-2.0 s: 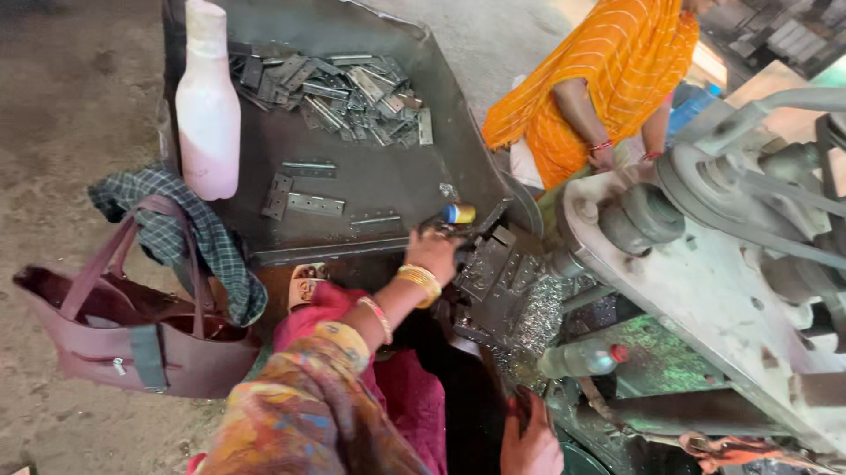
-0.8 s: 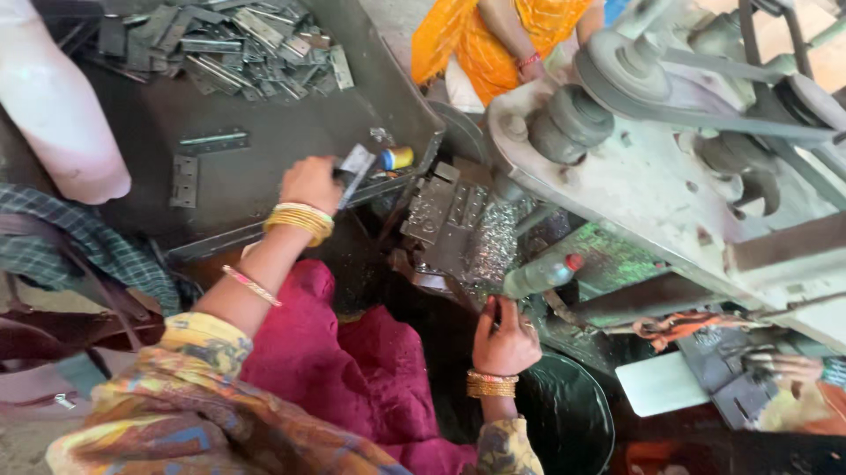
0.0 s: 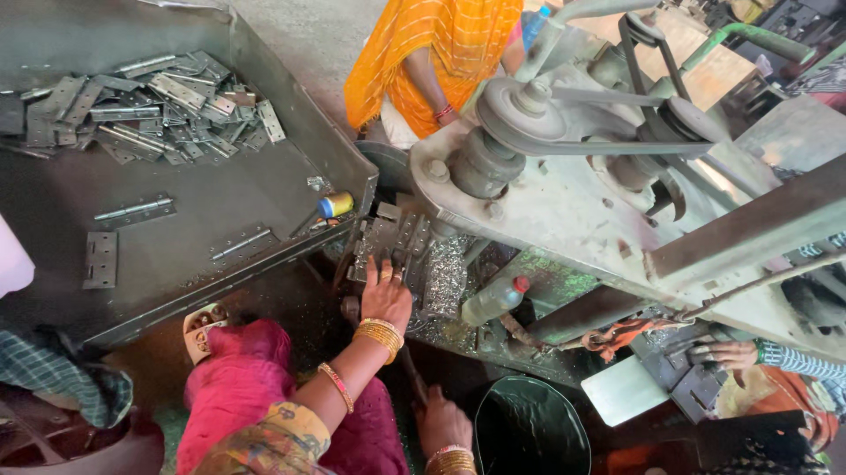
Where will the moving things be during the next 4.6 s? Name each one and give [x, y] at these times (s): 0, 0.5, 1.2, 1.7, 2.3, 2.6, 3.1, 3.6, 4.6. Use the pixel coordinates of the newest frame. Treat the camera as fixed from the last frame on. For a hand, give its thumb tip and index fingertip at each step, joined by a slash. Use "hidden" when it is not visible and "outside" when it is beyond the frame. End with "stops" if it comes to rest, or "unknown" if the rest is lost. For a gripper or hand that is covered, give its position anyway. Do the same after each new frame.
steel butt hinge: [400, 255] [402, 244] [407, 236] [397, 262] [409, 281] [410, 274] [410, 259] [404, 248] [397, 239]
bent metal machine lever: [410, 367] [408, 383] [415, 361] [422, 342] [423, 343] [419, 342] [409, 377] stops
left hand: [400, 287]/[395, 279] [400, 279]/[400, 270] [401, 266]/[408, 245] [402, 305]/[398, 277] [400, 286]/[403, 278] [403, 295]/[398, 288] [405, 285]/[400, 277] [407, 270]/[407, 256] [404, 269]/[407, 255]
right hand: [419, 406]/[431, 394] [410, 399]/[422, 397] [420, 393]/[432, 388] [438, 350]/[452, 339] [435, 342]/[446, 340] [427, 350]/[444, 339] [407, 405]/[424, 386] [414, 399]/[422, 389] [413, 409]/[425, 389]

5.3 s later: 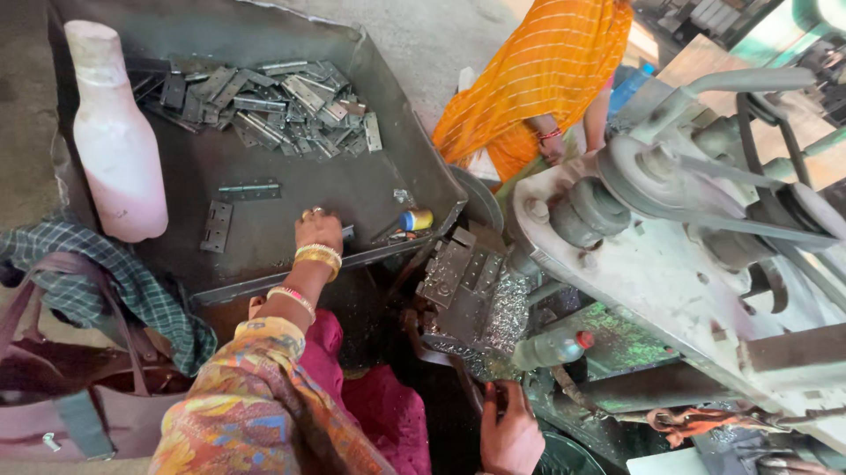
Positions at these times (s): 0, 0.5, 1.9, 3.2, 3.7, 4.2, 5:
steel butt hinge: [338, 234] [443, 263] [459, 279] [465, 267] [461, 285] [479, 277] [462, 274]
bent metal machine lever: [463, 373] [467, 369] [445, 392] [449, 390] [459, 377] [465, 372] [447, 394]
left hand: [332, 229]/[333, 220] [445, 285]/[446, 280] [450, 309]/[455, 298] [457, 293]/[456, 287] [457, 304]/[456, 288] [480, 307]/[483, 299] [459, 297]/[464, 277]
right hand: [491, 387]/[500, 383] [483, 379]/[494, 378] [440, 419]/[454, 414] [448, 420]/[456, 417] [460, 400]/[476, 394] [465, 384]/[483, 375] [442, 416]/[452, 410]

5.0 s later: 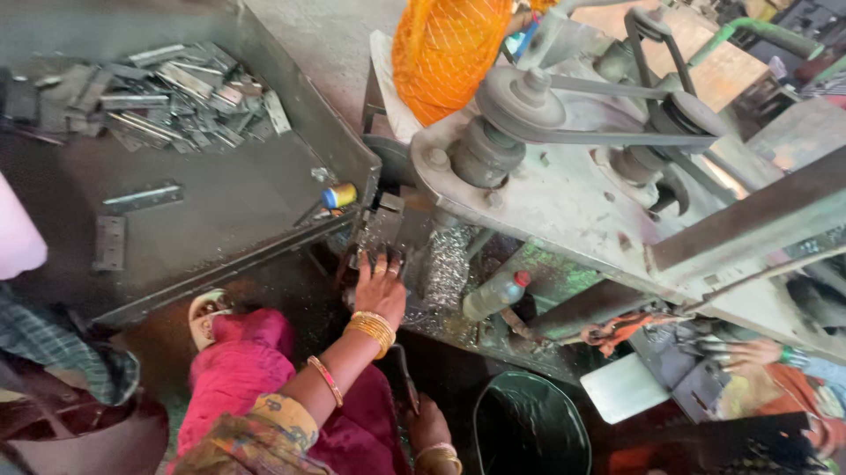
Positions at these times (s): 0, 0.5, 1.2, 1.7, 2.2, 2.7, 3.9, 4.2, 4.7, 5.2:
steel butt hinge: [395, 257] [393, 251] [387, 253] [396, 247] [407, 234] [398, 241] hidden hidden hidden hidden
steel butt hinge: [110, 243] [110, 243] [110, 243] [110, 243] [110, 243] [110, 243] [277, 239] [396, 273] [406, 260] [400, 262]
bent metal machine lever: [407, 379] [407, 365] [400, 386] [406, 385] [417, 365] [424, 385] [422, 350] [425, 346] [417, 381] [409, 376]
left hand: [397, 282]/[400, 260] [396, 285]/[397, 273] [391, 276]/[396, 257] [394, 278]/[394, 271] [408, 265]/[408, 251] [409, 276]/[414, 261] [266, 250]/[271, 234] [396, 289]/[401, 278] [406, 283]/[405, 269] [407, 288]/[406, 272]
right hand: [405, 402]/[415, 394] [410, 393]/[423, 389] [400, 400]/[412, 398] [403, 408]/[413, 402] [415, 388]/[428, 386] [420, 407]/[428, 395] [449, 351]/[460, 350] [442, 360]/[456, 342] [425, 409]/[437, 394] [413, 406]/[426, 396]

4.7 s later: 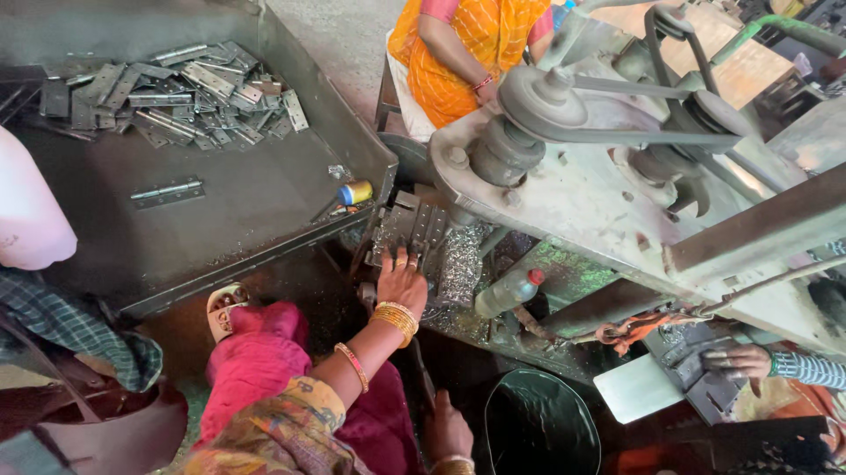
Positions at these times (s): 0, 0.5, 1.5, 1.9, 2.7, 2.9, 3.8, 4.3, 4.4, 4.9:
bent metal machine lever: [424, 372] [416, 367] [416, 368] [412, 369] [415, 379] [423, 354] [419, 330] [420, 354] [415, 353] [406, 376]
left hand: [415, 275]/[415, 261] [416, 280]/[415, 264] [404, 284]/[403, 274] [407, 275]/[407, 260] [409, 262]/[411, 249] [412, 300]/[404, 276] [398, 289]/[401, 280] [406, 275]/[405, 264] [407, 272]/[405, 264] [407, 260]/[410, 243]
right hand: [432, 400]/[444, 386] [419, 397]/[433, 387] [418, 395]/[429, 392] [417, 398]/[425, 392] [407, 404]/[424, 391] [441, 361]/[457, 345] [433, 343]/[449, 335] [427, 388]/[441, 374] [422, 391]/[434, 378] [407, 398]/[417, 393]

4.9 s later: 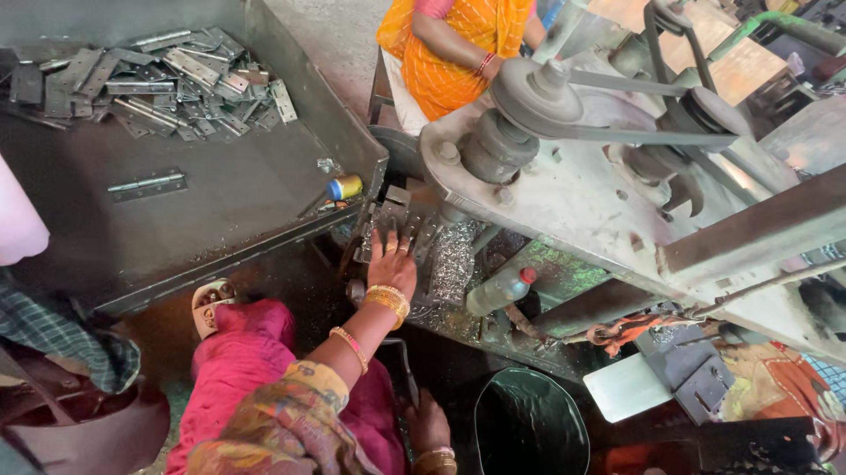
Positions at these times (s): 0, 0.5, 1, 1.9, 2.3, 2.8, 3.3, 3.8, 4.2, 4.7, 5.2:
steel butt hinge: [147, 186] [147, 186] [105, 196] [222, 256] [247, 225] [415, 278] [408, 249] [411, 249] [414, 234] [414, 236] [408, 241]
bent metal machine lever: [408, 375] [416, 376] [433, 356] [429, 352] [423, 346] [429, 341] [417, 358] [418, 359] [418, 358] [417, 354] [417, 364]
left hand: [409, 258]/[413, 240] [420, 257]/[420, 240] [171, 202]/[162, 180] [232, 258]/[228, 236] [261, 237]/[266, 214] [414, 305]/[413, 285] [404, 276]/[405, 270] [408, 276]/[406, 269] [406, 269]/[406, 261] [407, 264]/[409, 251] [411, 272]/[407, 254]
right hand: [409, 396]/[419, 391] [409, 406]/[424, 386] [472, 355]/[479, 349] [449, 370]/[460, 358] [442, 355]/[452, 359] [441, 350]/[450, 353] [422, 389]/[432, 381] [420, 384]/[432, 382] [418, 388]/[430, 382] [420, 377]/[436, 377] [427, 389]/[441, 361]

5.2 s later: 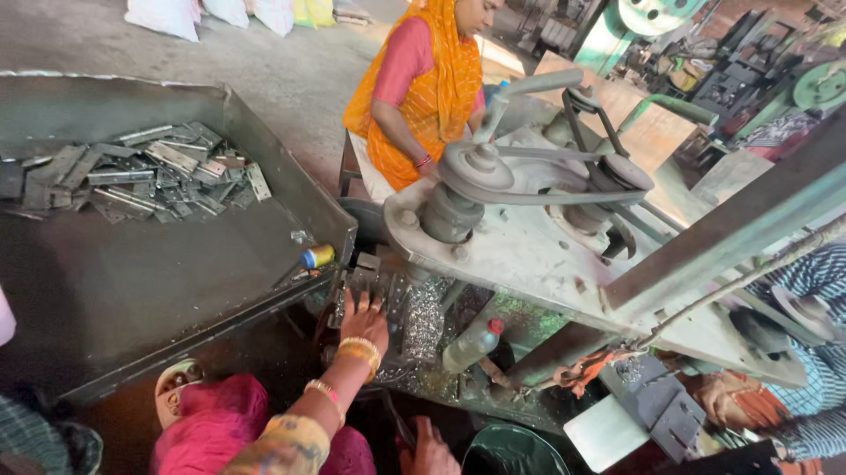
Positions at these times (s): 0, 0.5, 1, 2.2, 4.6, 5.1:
steel butt hinge: [378, 290] [400, 300] [379, 302] [383, 288] hidden hidden
bent metal machine lever: [397, 417] [400, 390] [398, 388] [400, 419] hidden hidden
bunch of steel hinges: hidden hidden hidden hidden [199, 271] [226, 300]
rusty brown hinge: hidden hidden hidden hidden [206, 190] [214, 217]
left hand: [385, 322]/[381, 305] [402, 322]/[404, 308] [383, 334]/[378, 326] [384, 317]/[386, 302] [196, 290]/[204, 269] [250, 246]/[254, 242]
right hand: [409, 443]/[421, 412] [412, 395]/[422, 394] [408, 416]/[426, 408] [411, 460]/[420, 442] unknown

